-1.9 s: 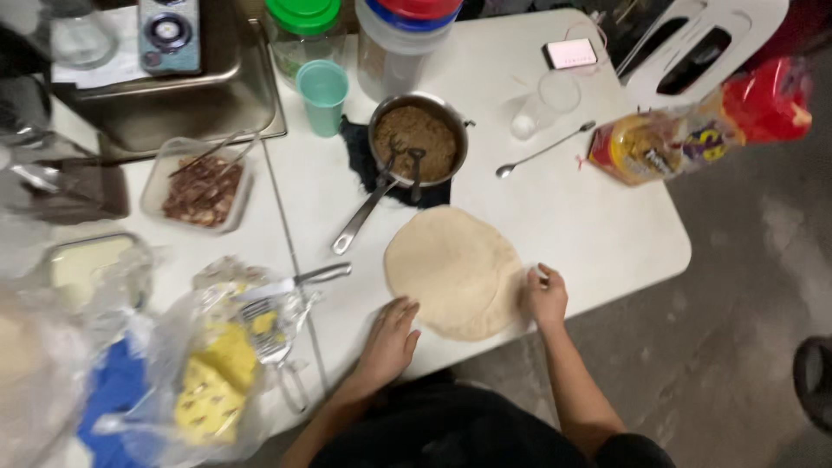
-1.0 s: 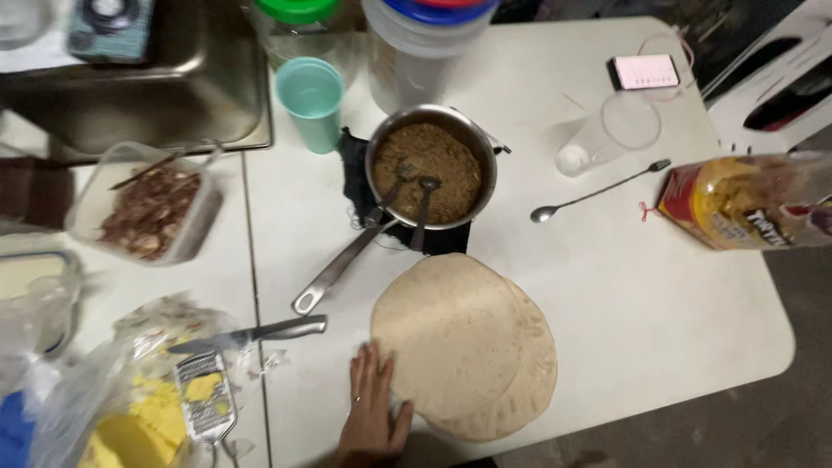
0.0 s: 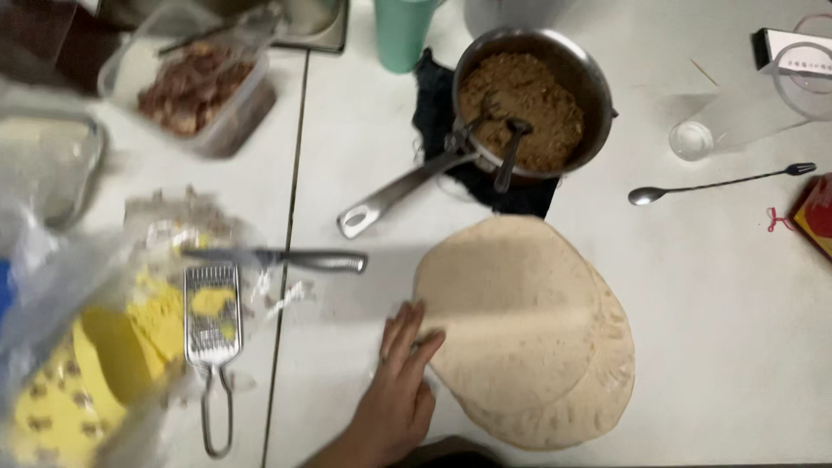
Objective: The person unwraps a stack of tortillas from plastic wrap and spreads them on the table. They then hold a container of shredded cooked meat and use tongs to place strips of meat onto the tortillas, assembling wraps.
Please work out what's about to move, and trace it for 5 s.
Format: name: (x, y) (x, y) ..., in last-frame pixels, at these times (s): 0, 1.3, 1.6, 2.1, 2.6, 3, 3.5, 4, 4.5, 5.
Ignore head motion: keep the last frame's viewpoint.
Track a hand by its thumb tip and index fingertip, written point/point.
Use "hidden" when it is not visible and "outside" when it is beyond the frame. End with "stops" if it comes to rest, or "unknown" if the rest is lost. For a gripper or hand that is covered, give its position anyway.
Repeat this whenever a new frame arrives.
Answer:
tortilla with light golden spots: (504, 315) (665, 355) (739, 359) (751, 355) (732, 353) (712, 351) stops
tortilla with dark brown spots: (598, 383) (598, 383) (598, 383) (516, 324) (540, 336) (502, 369) (492, 363) stops
left hand: (419, 384)/(437, 338) (623, 328)/(601, 313) (582, 305)/(574, 293) (486, 329)/(440, 291) (523, 327)/(500, 309) (504, 446)/(523, 436) (463, 429)/(479, 415) (461, 435)/(477, 421) (474, 406)/(487, 397) (332, 451)/(326, 429)
right hand: (528, 396)/(534, 392) (707, 420)/(718, 365) (793, 406)/(812, 360) (786, 368)/outside (796, 367)/outside (807, 373)/outside (809, 375)/outside (824, 382)/outside (735, 354)/(751, 347) (510, 384)/(513, 381)

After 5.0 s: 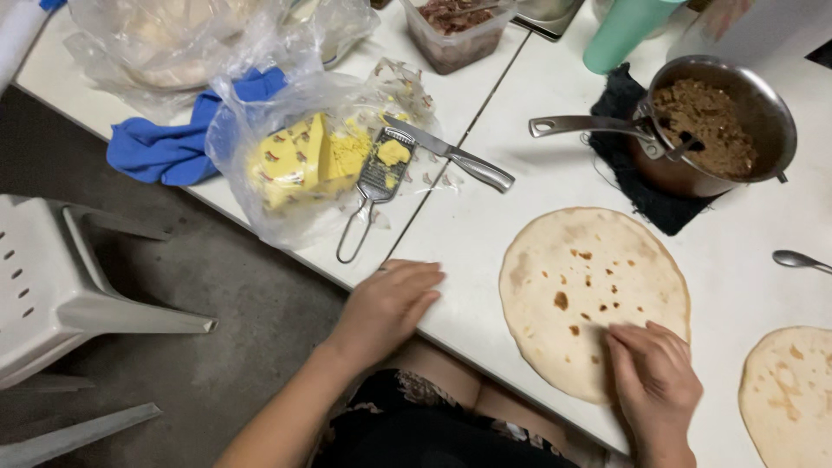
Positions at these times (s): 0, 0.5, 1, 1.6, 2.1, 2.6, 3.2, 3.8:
clear plastic container of shredded meat: (456, 29) (456, 29) (452, 15) outside (440, 250) (462, 247) (476, 253) (472, 264)
metal tongs: (471, 8) (471, 8) outside (519, 133) (526, 296) (544, 281) stops
left hand: (437, 297)/(440, 278) (446, 88)/(440, 89) (451, 19)/(453, 23) outside (380, 251)/(382, 266) (413, 258)/(415, 272) (432, 269)/(410, 288) (453, 353)/(392, 208)
right hand: (612, 332)/(617, 329) (630, 327)/(631, 316) (577, 333)/(609, 303) (590, 354)/(619, 318) (647, 224)/(644, 206) (618, 197)/(618, 190) (564, 266)/(576, 221) (572, 309)/(586, 290)

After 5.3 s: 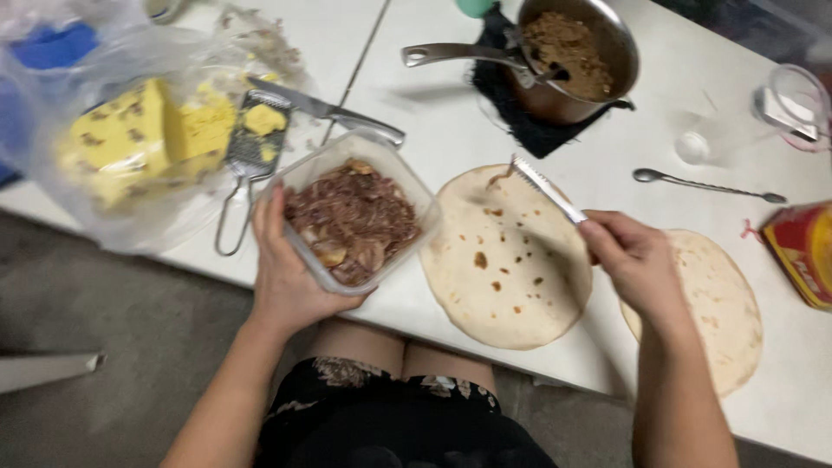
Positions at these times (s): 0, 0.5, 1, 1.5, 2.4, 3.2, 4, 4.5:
metal tongs: (553, 195) (537, 200) (550, 205) (543, 200) (541, 201) (536, 201) (434, 208) (472, 193)
left hand: (370, 288)/(275, 189) (370, 290)/(281, 188) (373, 291)/(285, 188) (376, 290)/(289, 186) (372, 290)/(290, 186) stops
right hand: (586, 224)/(579, 218) (556, 220)/(556, 220) (566, 229)/(577, 223) (556, 220)/(566, 215) (552, 220)/(564, 215) (549, 223)/(561, 216) (457, 230)/(462, 210) (509, 220)/(505, 206)

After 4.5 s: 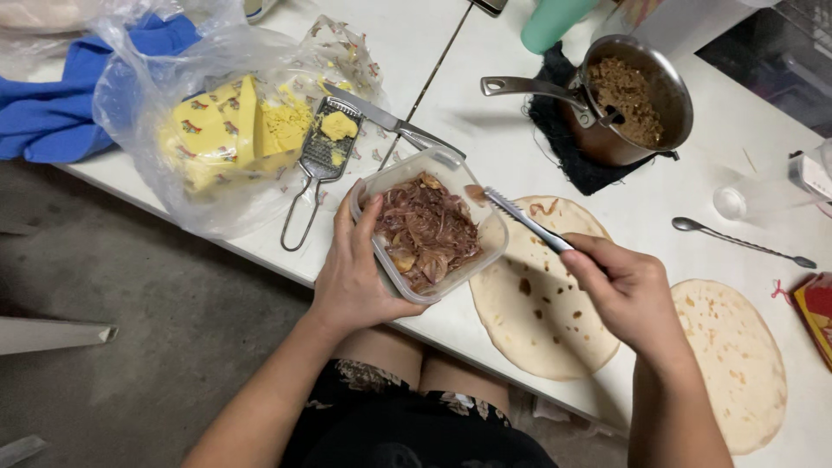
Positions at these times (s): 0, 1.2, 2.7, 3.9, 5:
clear plastic container of shredded meat: (429, 227) (420, 229) (425, 228) (410, 220) (423, 232)
metal tongs: (533, 225) (557, 239) (528, 232) (561, 232) (481, 260)
left hand: (427, 306)/(373, 193) (423, 305)/(369, 197) (425, 308)/(371, 195) (419, 295)/(352, 197) (428, 306)/(370, 200)
right hand: (568, 256)/(564, 242) (571, 264)/(578, 257) (564, 259)/(562, 250) (579, 252)/(588, 246) (512, 282)/(521, 267)

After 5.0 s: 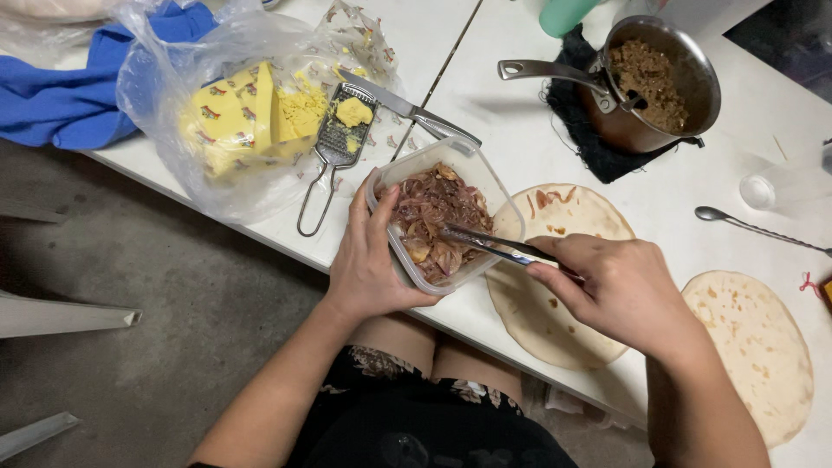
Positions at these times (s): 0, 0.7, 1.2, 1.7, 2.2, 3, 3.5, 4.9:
clear plastic container of shredded meat: (442, 218) (444, 218) (443, 218) (444, 218) (418, 203) (421, 204) (424, 204) (432, 210)
metal tongs: (501, 247) (521, 240) (515, 244) (577, 223) (573, 247) (566, 242) (584, 227) (509, 190)
left hand: (445, 294)/(389, 185) (444, 295)/(389, 184) (443, 295)/(391, 186) (441, 296)/(390, 184) (430, 279)/(361, 183) (430, 278)/(364, 183) (435, 278)/(367, 181) (438, 284)/(377, 183)
right hand: (533, 269)/(542, 255) (553, 263)/(557, 244) (541, 264)/(549, 250) (619, 254)/(618, 233) (601, 271)/(604, 258) (580, 262)/(587, 252) (604, 254)/(610, 239) (530, 210)/(534, 197)

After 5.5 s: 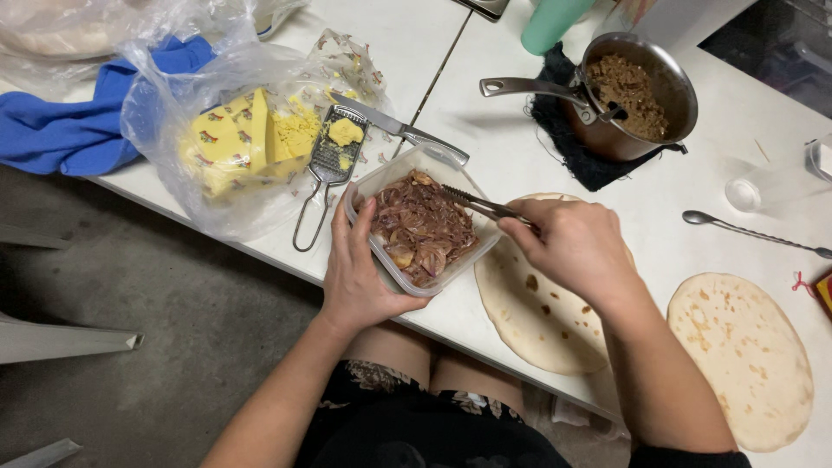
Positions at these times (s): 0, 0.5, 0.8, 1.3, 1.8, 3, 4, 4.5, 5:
metal tongs: (486, 207) (484, 208) (493, 200) (582, 232) (536, 245) (567, 259) (476, 224) (498, 211) (558, 264)
right hand: (505, 222)/(511, 216) (501, 223)/(510, 214) (517, 217)/(521, 206) (618, 259)/(615, 246) (564, 260)/(566, 252) (585, 279)/(593, 268) (500, 244)/(508, 226) (534, 235)/(533, 214) (594, 284)/(594, 269)

